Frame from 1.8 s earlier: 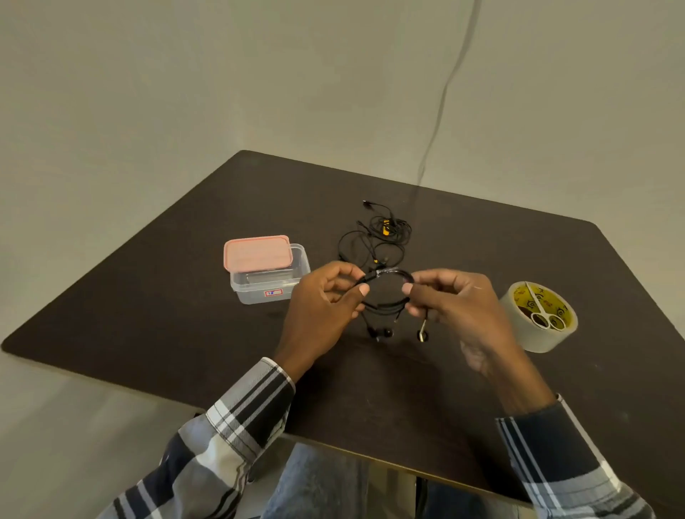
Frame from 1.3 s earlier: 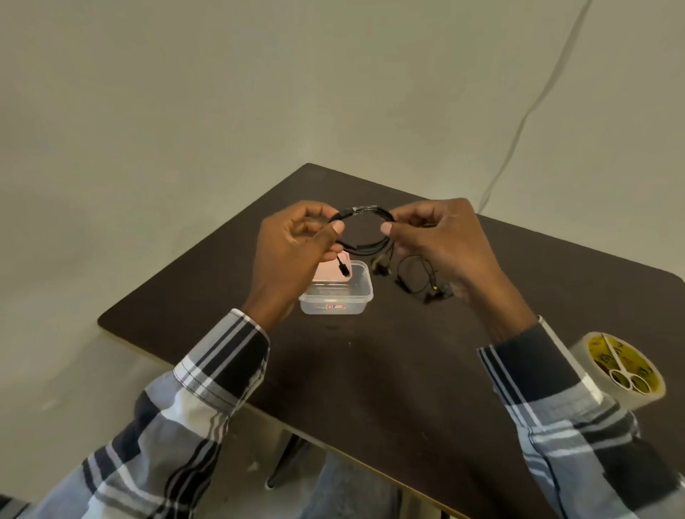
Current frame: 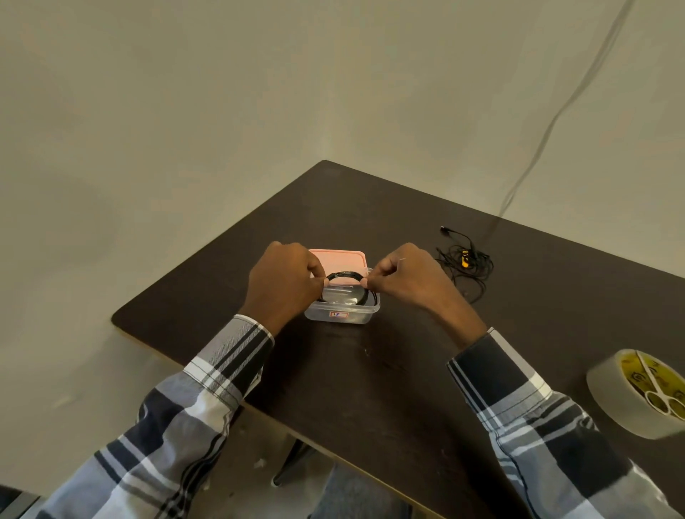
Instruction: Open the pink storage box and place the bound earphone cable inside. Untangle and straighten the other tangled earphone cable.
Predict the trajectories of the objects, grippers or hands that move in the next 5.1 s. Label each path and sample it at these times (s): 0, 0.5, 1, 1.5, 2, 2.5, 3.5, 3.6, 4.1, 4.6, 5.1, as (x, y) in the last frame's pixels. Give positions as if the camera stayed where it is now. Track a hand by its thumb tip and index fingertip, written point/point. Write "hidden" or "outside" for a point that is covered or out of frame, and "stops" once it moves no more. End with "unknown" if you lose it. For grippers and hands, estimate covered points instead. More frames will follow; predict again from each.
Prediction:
coiled, taped black earphones: (346, 289) (332, 295) (363, 291) stops
black earphones with yellow strap: (467, 263) (467, 263) (467, 263) (480, 269) (491, 269) (491, 269) (489, 262) (493, 263) (517, 268) (554, 260) (543, 248)
pink box lid: (337, 264) (333, 266) (391, 268) stops
left hand: (324, 268)/(320, 272) (303, 276)/(299, 286) (367, 252)/(358, 257) (462, 304)/(450, 294) (457, 291)/(458, 291) (436, 271)/(441, 271) (436, 259)/(448, 253) (438, 257)/(451, 252) (482, 283)/(466, 250) (510, 285)/(501, 256) (485, 211)/(476, 219)
right hand: (363, 279)/(365, 287) (351, 284)/(356, 276) (428, 274)/(426, 280) (469, 305)/(469, 285) (462, 302)/(460, 287) (506, 286)/(500, 287) (469, 293)/(466, 300) (479, 291)/(475, 296) (536, 269)/(516, 264) (610, 240)/(583, 244) (648, 293)/(651, 266)

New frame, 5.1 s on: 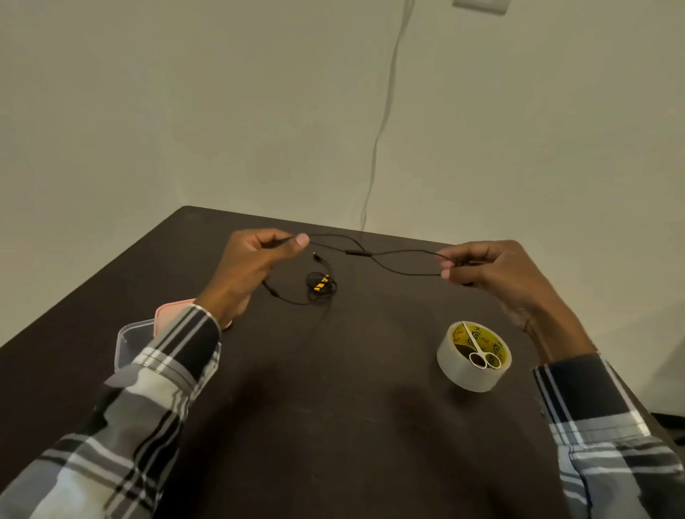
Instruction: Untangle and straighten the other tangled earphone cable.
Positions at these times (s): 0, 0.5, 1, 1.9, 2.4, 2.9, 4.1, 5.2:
black earphones with yellow strap: (340, 262) (322, 248) (339, 268) (374, 199) (359, 236) (356, 281) (346, 285) (360, 273)
left hand: (305, 236)/(304, 244) (281, 183)/(282, 193) (358, 198)/(355, 204) (336, 167)/(326, 180) (347, 166)/(339, 177) (367, 181)/(362, 203) (355, 216)/(356, 224) (345, 237)/(351, 242)
right hand: (444, 276)/(439, 255) (407, 301)/(409, 294) (385, 315)/(387, 295) (489, 208)/(473, 216) (440, 254)/(432, 238) (380, 194)/(373, 197) (359, 248)/(370, 191) (416, 195)/(410, 196)

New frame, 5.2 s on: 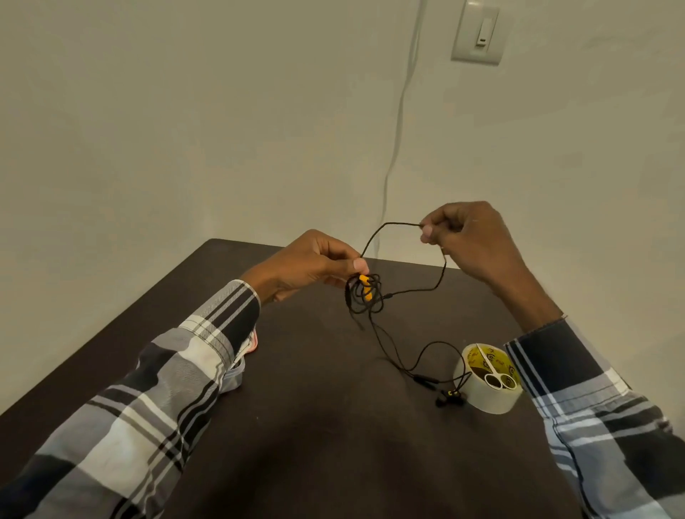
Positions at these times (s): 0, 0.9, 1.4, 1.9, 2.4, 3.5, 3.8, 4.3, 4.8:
black earphones with yellow strap: (377, 297) (359, 296) (363, 298) (375, 287) (374, 300) (388, 296) (388, 293) (383, 280) (386, 286)
left hand: (363, 265)/(368, 269) (361, 266)/(362, 263) (353, 257)/(367, 264) (361, 242)/(377, 243) (377, 272)/(383, 255) (386, 260)/(384, 252) (386, 265)/(380, 258) (384, 256)/(374, 246) (378, 256)/(378, 259)
right hand: (425, 226)/(420, 227) (409, 213)/(405, 229) (442, 201)/(435, 215) (419, 246)/(414, 245) (389, 243)/(395, 247) (386, 258)/(393, 263) (391, 254)/(398, 259) (393, 242)/(398, 248) (397, 248)/(393, 245)

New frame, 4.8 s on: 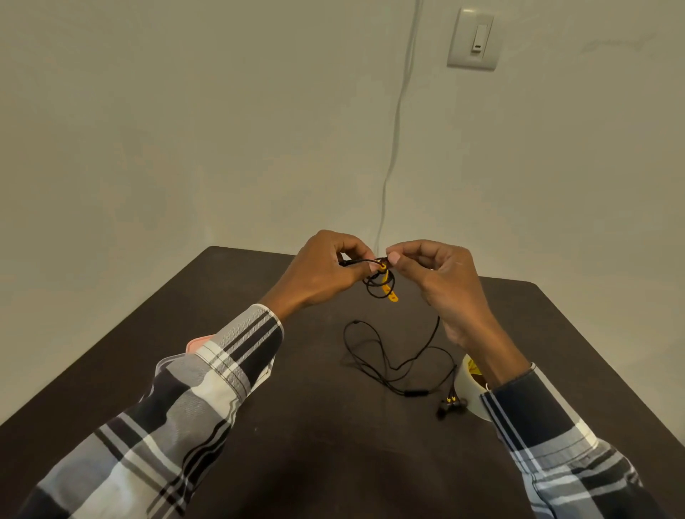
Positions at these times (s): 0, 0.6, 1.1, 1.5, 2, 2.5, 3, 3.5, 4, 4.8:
black earphones with yellow strap: (383, 294) (377, 289) (383, 294) (388, 296) (378, 295) (378, 300) (379, 307) (377, 300) (357, 299) (378, 315)
left hand: (375, 264)/(374, 267) (370, 252)/(374, 257) (380, 269)/(381, 259) (376, 280)/(381, 268) (375, 281)/(373, 272) (375, 278)/(368, 264) (368, 282)/(375, 270) (364, 272)/(369, 264) (337, 269)/(343, 270) (376, 279)/(380, 272)
right hand: (394, 256)/(390, 253) (395, 255)/(396, 256) (394, 265)/(394, 263) (398, 270)/(397, 265) (386, 274)/(382, 266) (389, 269)/(389, 261) (389, 268)/(391, 262) (428, 251)/(425, 239) (475, 225)/(478, 219) (392, 265)/(391, 263)

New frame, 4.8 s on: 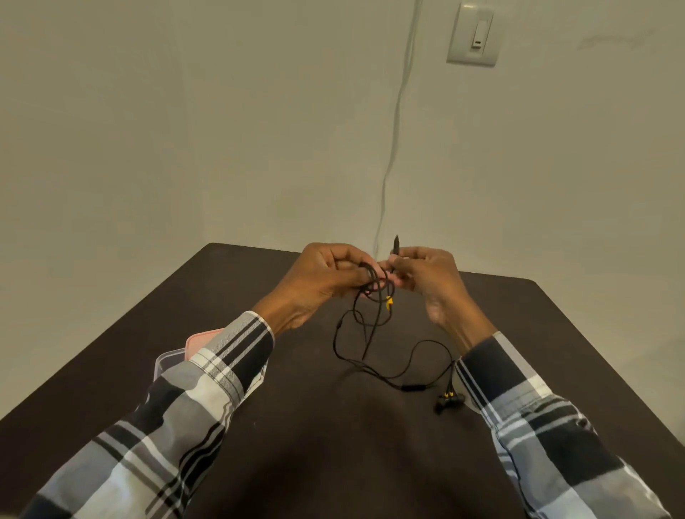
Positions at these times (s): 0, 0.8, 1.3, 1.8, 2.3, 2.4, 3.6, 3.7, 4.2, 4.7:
black earphones with yellow strap: (377, 310) (360, 314) (362, 313) (375, 316) (354, 313) (355, 312) (370, 332) (359, 327) (340, 323) (341, 323)
left hand: (374, 275)/(378, 267) (338, 263)/(333, 254) (363, 249)/(351, 244) (373, 259)/(376, 246) (316, 272)/(324, 268) (309, 274)/(317, 269) (381, 238)/(384, 247) (391, 238)/(393, 256) (345, 175)/(357, 187) (356, 181)/(366, 191)
right hand: (390, 261)/(390, 259) (477, 263)/(471, 253) (422, 282)/(430, 293) (375, 271)/(359, 250) (413, 227)/(414, 233) (421, 221)/(421, 227) (393, 242)/(393, 247) (391, 237)/(389, 245) (394, 269)/(385, 267) (381, 262)/(375, 269)

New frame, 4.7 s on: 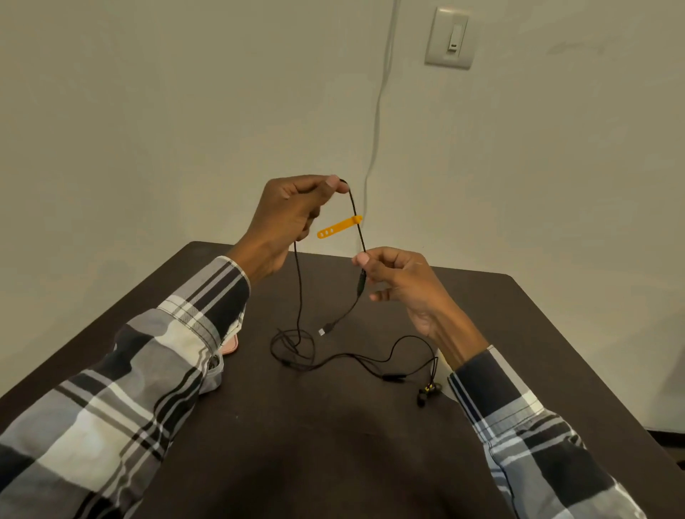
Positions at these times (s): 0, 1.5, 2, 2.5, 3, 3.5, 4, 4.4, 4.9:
black earphones with yellow strap: (321, 316) (339, 303) (338, 300) (346, 327) (353, 304) stops
left hand: (333, 177)/(344, 187) (345, 198)/(345, 227) (312, 191)/(314, 218) (358, 209)/(357, 235) (323, 201)/(324, 227) (310, 197)/(314, 221) (354, 214)/(351, 237) (323, 209)/(324, 232) (310, 186)/(313, 204)
right hand: (360, 256)/(354, 263) (403, 218)/(399, 223) (417, 279)/(411, 278) (361, 214)/(358, 223) (455, 153)/(450, 158) (437, 240)/(426, 240) (358, 227)/(354, 234) (420, 209)/(410, 206) (453, 222)/(437, 219)

